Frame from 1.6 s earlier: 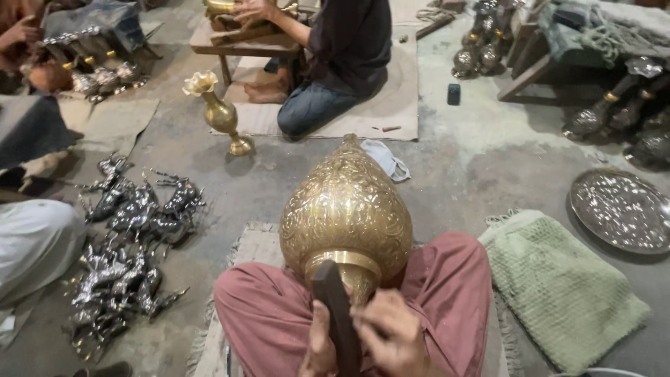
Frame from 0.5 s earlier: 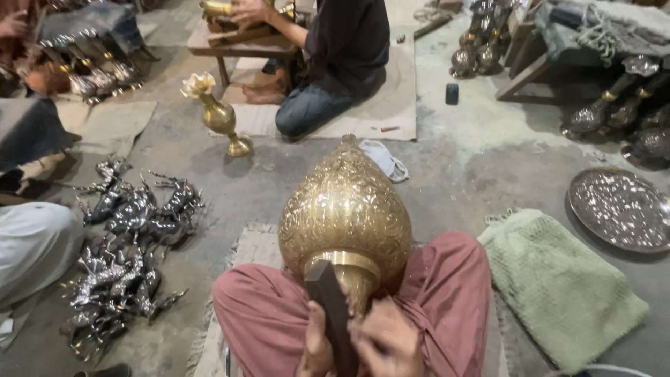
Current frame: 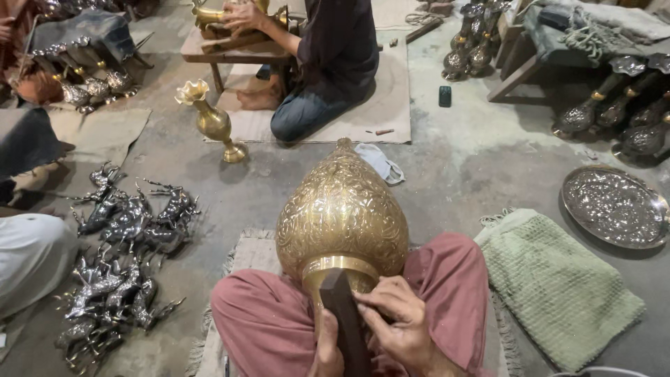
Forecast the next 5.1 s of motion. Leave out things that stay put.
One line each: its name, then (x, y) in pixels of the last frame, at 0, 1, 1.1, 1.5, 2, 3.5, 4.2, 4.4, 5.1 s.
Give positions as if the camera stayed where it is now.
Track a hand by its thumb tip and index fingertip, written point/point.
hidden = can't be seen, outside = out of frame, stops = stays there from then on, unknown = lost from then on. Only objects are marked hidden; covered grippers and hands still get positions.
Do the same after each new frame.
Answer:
dark rectangular sharpening stone: (344, 318) (329, 314) (340, 318) (341, 319) (335, 314) (336, 313) (336, 314) (333, 315) (354, 313)
small metal engraving chisel: (375, 308) (373, 322) (373, 323) (373, 317) hidden hidden hidden hidden (387, 305)
left hand: (311, 304)/(335, 290) (312, 309)/(343, 294) (310, 304)/(339, 290) (313, 309)/(341, 294) (312, 310)/(336, 290) (315, 308)/(334, 287) (313, 305)/(338, 289) (311, 305)/(337, 291) (381, 322)/(367, 294)
right hand: (362, 323)/(359, 310) (356, 334)/(355, 323) (358, 327)/(358, 315) (359, 324)/(357, 314) (355, 328)/(355, 316) (361, 325)/(358, 314) (355, 325)/(354, 315) (357, 326)/(357, 316) (398, 311)/(391, 298)

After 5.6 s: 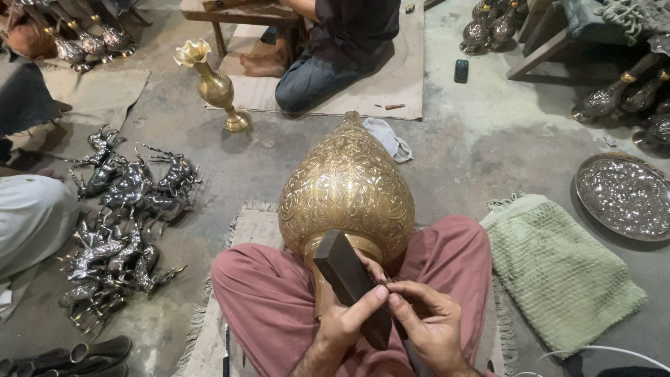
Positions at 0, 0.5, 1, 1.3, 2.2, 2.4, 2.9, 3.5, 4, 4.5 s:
dark rectangular sharpening stone: (353, 286) (352, 285) (351, 286) (350, 287) (336, 291) (353, 298) (344, 291) (356, 300) (347, 295) (335, 291)
small metal engraving chisel: (392, 287) (394, 290) (394, 297) (390, 302) (382, 286) (380, 283) (384, 288) (390, 295) (387, 307) hidden
left hand: (381, 292)/(365, 262) (378, 288)/(364, 260) (311, 271)/(358, 255) (312, 272)/(354, 255) (311, 281)/(353, 266) (309, 278)/(344, 264) (314, 275)/(351, 264) (324, 284)/(362, 271) (307, 279)/(345, 267) (313, 282)/(350, 269)
right hand: (394, 300)/(390, 287) (387, 301)/(392, 287) (382, 296)/(379, 283) (379, 311)/(373, 296) (366, 312)/(364, 301) (371, 299)/(367, 286) (368, 306)/(369, 300) (372, 306)/(371, 297) (368, 303)/(373, 298) (366, 311)/(365, 301)

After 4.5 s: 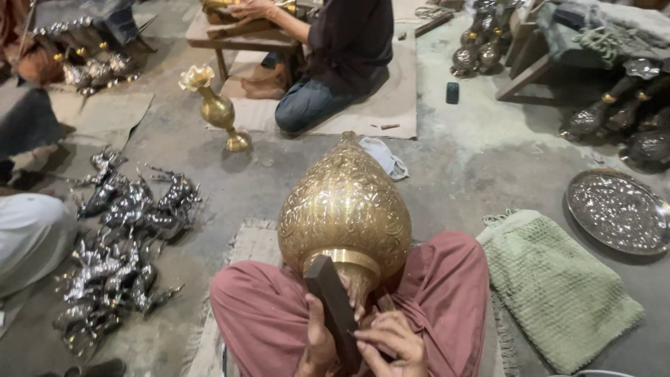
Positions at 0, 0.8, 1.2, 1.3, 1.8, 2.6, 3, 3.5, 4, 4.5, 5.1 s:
dark rectangular sharpening stone: (334, 309) (335, 312) (334, 311) (352, 315) (342, 311) (339, 310) (336, 308) (342, 314) (353, 316) (341, 310) (351, 317)
left hand: (312, 299)/(348, 286) (311, 296)/(346, 285) (310, 294)/(345, 284) (297, 296)/(331, 280) (306, 298)/(340, 285) (309, 298)/(344, 286) (316, 297)/(351, 287) (310, 298)/(344, 284) (327, 302)/(361, 291) (303, 296)/(336, 281) (306, 297)/(338, 281)
right hand: (365, 329)/(365, 318) (370, 330)/(371, 320) (364, 326)/(368, 320) (368, 317)/(365, 305) (364, 323)/(364, 315) (365, 324)/(367, 316) (364, 325)/(362, 316) (364, 319)/(368, 314) (369, 311)/(369, 300) (367, 319)/(367, 310) (371, 314)/(370, 302)

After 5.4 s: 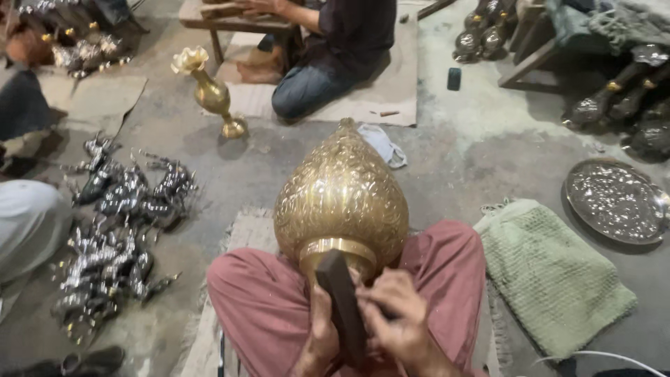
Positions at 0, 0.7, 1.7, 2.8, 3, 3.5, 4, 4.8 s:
dark rectangular sharpening stone: (341, 305) (335, 302) (321, 293) (469, 177) (478, 180) (488, 177) stops
small metal engraving chisel: (379, 306) hidden hidden hidden hidden hidden (420, 238) (293, 263)
left hand: (310, 283)/(343, 271) (310, 287)/(345, 275) (291, 277)/(330, 263) (326, 288)/(328, 272) (281, 290)/(282, 276) (297, 287)/(296, 272) (335, 280)/(335, 260) (303, 275)/(300, 261)
right hand: (362, 305)/(362, 297) (361, 307)/(364, 300) (357, 326)/(357, 314) (454, 175)/(474, 186) (458, 176)/(487, 183) (469, 178)/(499, 178) (405, 231)/(406, 218) (394, 349)/(408, 308)

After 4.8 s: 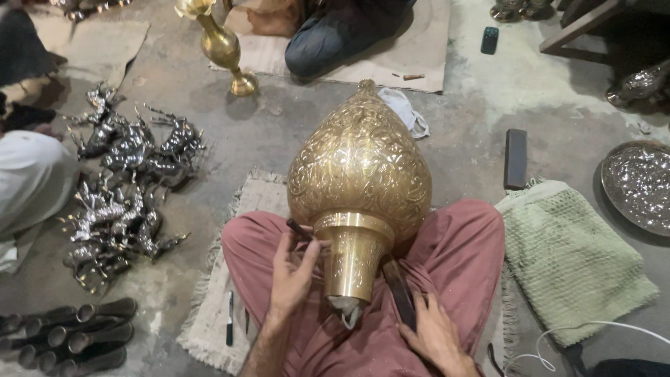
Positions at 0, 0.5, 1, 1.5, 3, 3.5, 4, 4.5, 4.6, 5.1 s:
small metal engraving chisel: (304, 232) (319, 226) (324, 223) (355, 256) (381, 226) (390, 232) (402, 255) stops
wooden mallet stick: (403, 301) (480, 276) (452, 268) (416, 255) (424, 243) (443, 238) (430, 269) (450, 272) (427, 266) (449, 273)
left hand: (313, 245)/(311, 231) (323, 230)/(322, 223) (328, 228)/(327, 218) (363, 264)/(359, 246) (373, 240)/(392, 219) (375, 239)/(399, 225) (380, 247)/(407, 253) stops
right hand: (400, 321)/(417, 284) (484, 295)/(472, 281) (437, 295)/(443, 286) (393, 292)/(399, 261) (434, 281)/(444, 258) (437, 273)/(445, 255) (419, 289)/(437, 272) (423, 279)/(440, 263) (419, 282)/(434, 266) (423, 280)/(444, 268)

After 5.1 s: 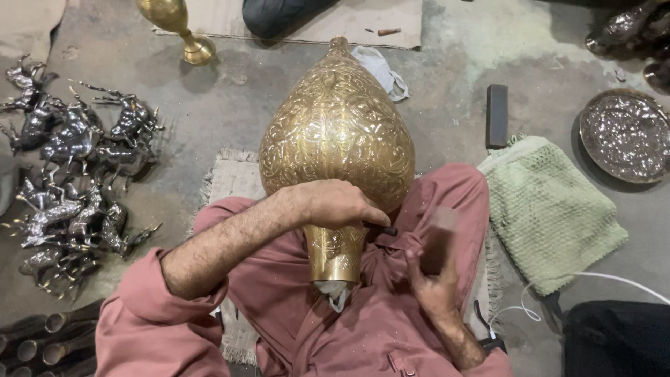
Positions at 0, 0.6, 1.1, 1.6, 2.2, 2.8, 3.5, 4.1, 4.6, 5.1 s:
small metal engraving chisel: (384, 228) (363, 202) (368, 211) (371, 224) (347, 194) (343, 198) (350, 193) (371, 203) (383, 217) (373, 225)
wooden mallet stick: (438, 243) (416, 206) (443, 215) (409, 232) (401, 178) (371, 174) (385, 167) (416, 195) (440, 230) (411, 233)
left hand: (365, 226)/(390, 223) (342, 217)/(370, 193) (349, 219)/(378, 206) (356, 224)/(382, 220) (345, 212)/(351, 183) (338, 214)/(344, 186) (341, 213)/(349, 183) (357, 218)/(376, 195) (360, 223)/(386, 213) (361, 227)/(388, 224)
right hand: (410, 250)/(431, 235) (430, 232)/(441, 211) (419, 234)/(431, 216) (417, 251)/(425, 233) (429, 200)/(435, 188) (419, 187)/(408, 165) (419, 190)/(420, 175) (419, 225)/(425, 206) (416, 250)/(432, 226) (409, 248)/(423, 232)

